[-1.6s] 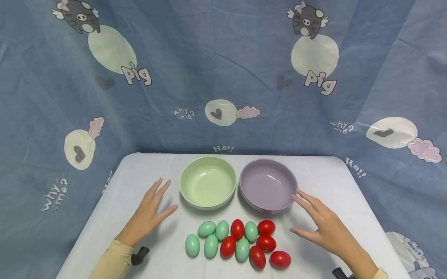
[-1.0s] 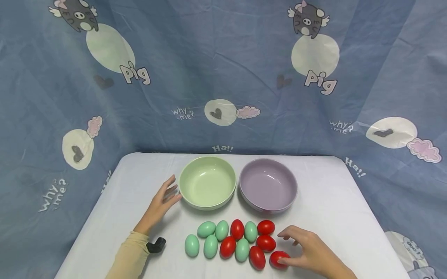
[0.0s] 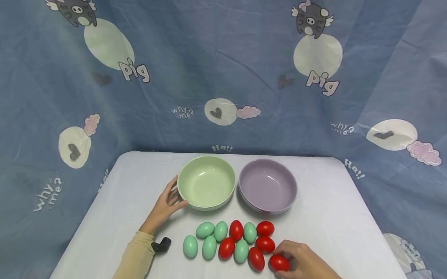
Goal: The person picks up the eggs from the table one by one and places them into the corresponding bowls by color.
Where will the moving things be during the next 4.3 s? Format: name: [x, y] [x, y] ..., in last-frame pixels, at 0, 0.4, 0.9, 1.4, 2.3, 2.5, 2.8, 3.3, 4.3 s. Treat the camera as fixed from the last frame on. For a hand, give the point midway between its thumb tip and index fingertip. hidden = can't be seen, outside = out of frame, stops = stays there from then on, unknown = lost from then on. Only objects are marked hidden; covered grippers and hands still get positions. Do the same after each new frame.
red egg: [279, 263] [279, 263] [276, 248] [264, 225] [236, 189] [229, 184] [220, 175] [210, 169] [196, 173]
right hand: [265, 265] [266, 264] [264, 248] [253, 225] [226, 190] [219, 184] [211, 176] [201, 170] [189, 175]

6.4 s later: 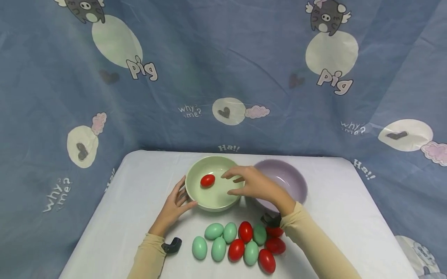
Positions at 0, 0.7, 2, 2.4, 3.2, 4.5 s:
red egg: [267, 261] [267, 261] [266, 262] [265, 264] [267, 258] [258, 216]
right hand: [219, 185] [239, 217] [255, 264] [253, 265] [253, 259] [249, 217]

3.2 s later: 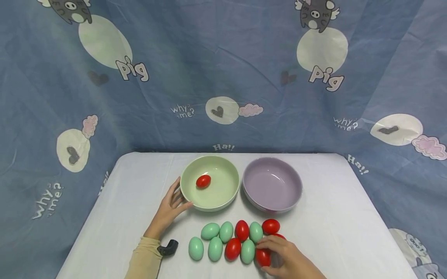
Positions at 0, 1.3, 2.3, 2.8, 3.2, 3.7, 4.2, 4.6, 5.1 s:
red egg: [263, 257] [253, 214] [235, 185] [226, 175] [220, 173] [213, 170] [212, 172] [212, 174] [215, 177]
right hand: [249, 258] [244, 215] [225, 185] [216, 174] [210, 172] [204, 171] stops

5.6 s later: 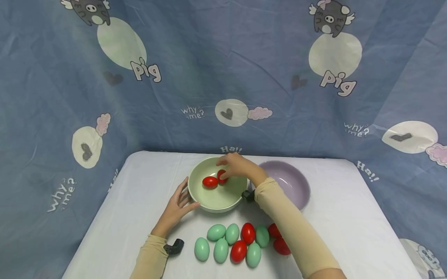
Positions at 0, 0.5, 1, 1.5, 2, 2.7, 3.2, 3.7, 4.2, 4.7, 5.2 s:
red egg: [281, 246] [281, 246] [281, 246] [281, 246] [281, 246] [283, 246] [282, 249] [282, 249] [284, 241] [277, 228] [268, 212]
right hand: [212, 171] [220, 177] [235, 192] [248, 209] [258, 227] [271, 245] [271, 249] [272, 249] [274, 241] [268, 228] [259, 213]

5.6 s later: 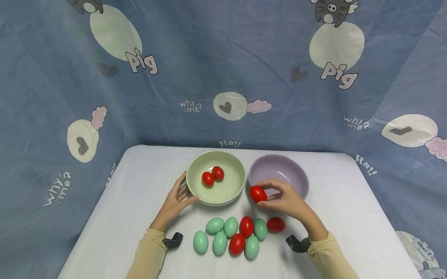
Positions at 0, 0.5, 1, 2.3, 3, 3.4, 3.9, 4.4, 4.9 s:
red egg: [258, 195] [247, 182] [238, 173] [224, 167] [222, 169] [225, 173] stops
right hand: [250, 195] [238, 181] [229, 173] [219, 170] [218, 171] [217, 170] [214, 168] [217, 174] [223, 194]

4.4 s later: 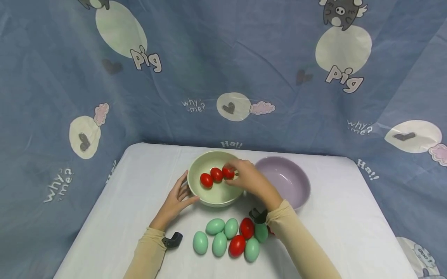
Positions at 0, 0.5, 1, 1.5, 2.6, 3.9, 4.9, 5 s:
red egg: [247, 228] [247, 228] [247, 228] [247, 228] [248, 229] [244, 204] [232, 188] [230, 186]
right hand: [218, 174] [224, 195] [231, 215] [235, 225] [236, 228] [232, 203] [220, 189] [219, 187]

